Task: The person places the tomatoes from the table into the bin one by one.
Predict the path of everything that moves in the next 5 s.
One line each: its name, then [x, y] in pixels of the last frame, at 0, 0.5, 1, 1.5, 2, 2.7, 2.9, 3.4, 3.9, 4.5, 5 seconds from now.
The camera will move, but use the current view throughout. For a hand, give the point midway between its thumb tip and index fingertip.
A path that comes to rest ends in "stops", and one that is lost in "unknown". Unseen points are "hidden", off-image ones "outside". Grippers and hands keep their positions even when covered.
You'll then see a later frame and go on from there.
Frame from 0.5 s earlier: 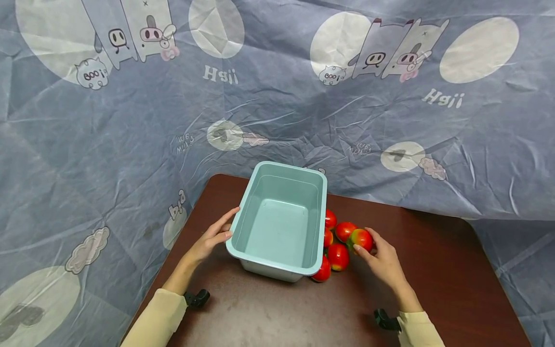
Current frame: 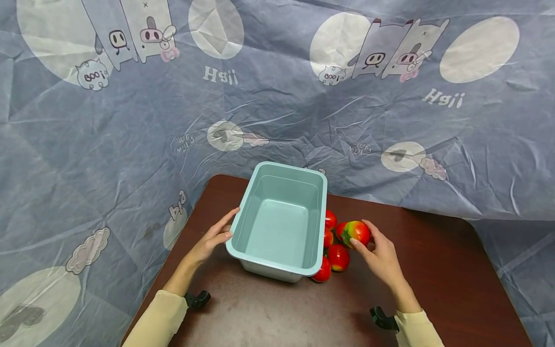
red tomato: [356, 234] [346, 226] [334, 221] [322, 220] [283, 258] stops
red tomato: [338, 257] [338, 257] [338, 257] [338, 257] [338, 257] [338, 257] [338, 257] [338, 257] [339, 257] [341, 255] [342, 245]
right hand: [363, 231] [356, 223] [343, 219] [331, 218] [336, 220] [342, 228] [346, 232] [351, 247] [347, 254] [348, 254] [351, 245]

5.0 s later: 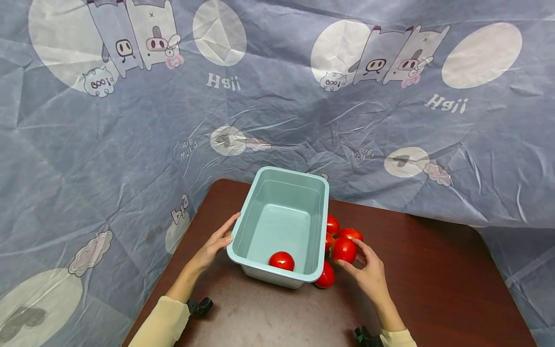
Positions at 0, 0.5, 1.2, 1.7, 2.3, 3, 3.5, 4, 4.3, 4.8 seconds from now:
red tomato: [343, 251] [343, 243] [342, 236] [329, 230] [320, 226] [278, 216] stops
right hand: [352, 250] [354, 242] [353, 235] [339, 229] [329, 224] [331, 226] [338, 227] [344, 234] [344, 238] [343, 247]

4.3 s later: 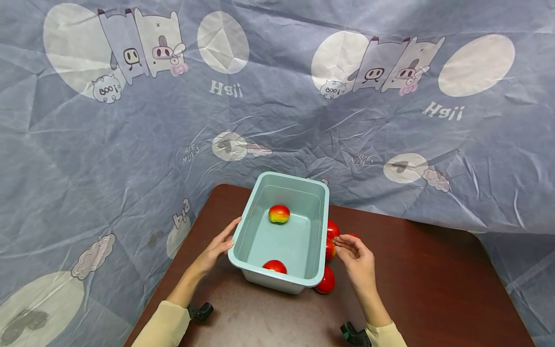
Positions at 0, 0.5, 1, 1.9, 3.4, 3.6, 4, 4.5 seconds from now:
red tomato: [326, 281] [326, 281] [326, 281] [325, 281] [344, 251] [345, 248] [343, 245] [332, 241]
right hand: [344, 242] [343, 252] [341, 263] [327, 276] [355, 247] [356, 245] [354, 242] [342, 239]

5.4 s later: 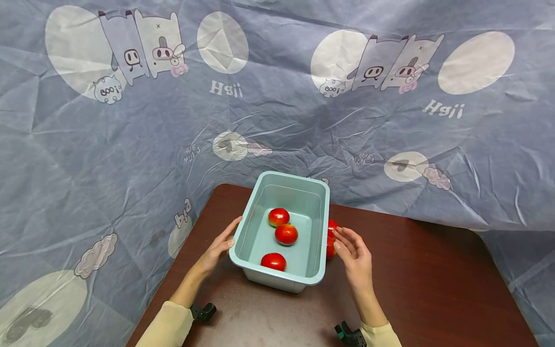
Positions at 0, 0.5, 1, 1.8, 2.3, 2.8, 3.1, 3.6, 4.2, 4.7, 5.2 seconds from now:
red tomato: [330, 249] [330, 249] [330, 249] [331, 248] [332, 244] [338, 238] [341, 235] [343, 230] [335, 228] [319, 232] [283, 244]
right hand: [345, 237] [342, 245] [339, 247] [337, 248] [341, 246] [350, 240] [354, 239] [357, 234] [348, 233] [341, 234] [347, 236]

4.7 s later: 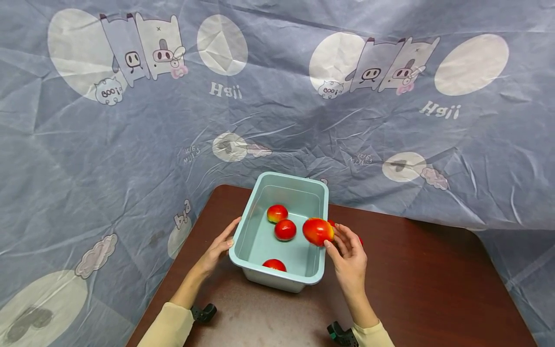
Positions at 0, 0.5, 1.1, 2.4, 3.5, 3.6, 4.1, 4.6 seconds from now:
red tomato: [318, 231] [282, 243] stops
red tomato: [358, 241] [358, 241] [358, 241] [350, 243] [351, 233] [350, 231] [347, 228] [335, 229]
right hand: [340, 234] [346, 236] [360, 238] [359, 242] [361, 232] [361, 231] [358, 228] [344, 229]

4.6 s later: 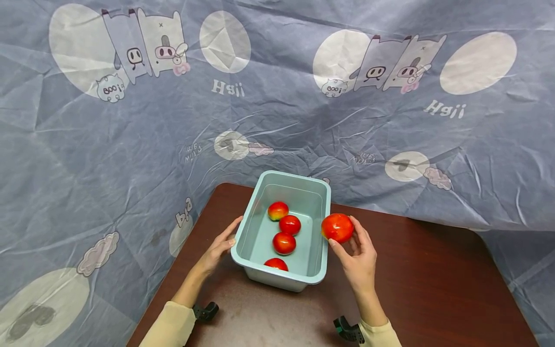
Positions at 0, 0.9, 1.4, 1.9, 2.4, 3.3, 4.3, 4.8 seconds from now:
red tomato: [337, 228] [294, 261] stops
red tomato: [334, 230] [334, 230] [334, 230] [334, 230] [334, 230] [336, 227] [339, 220] [343, 214]
right hand: [347, 229] [337, 234] [352, 227] [350, 225] [347, 226] [342, 228] [348, 221] [355, 216]

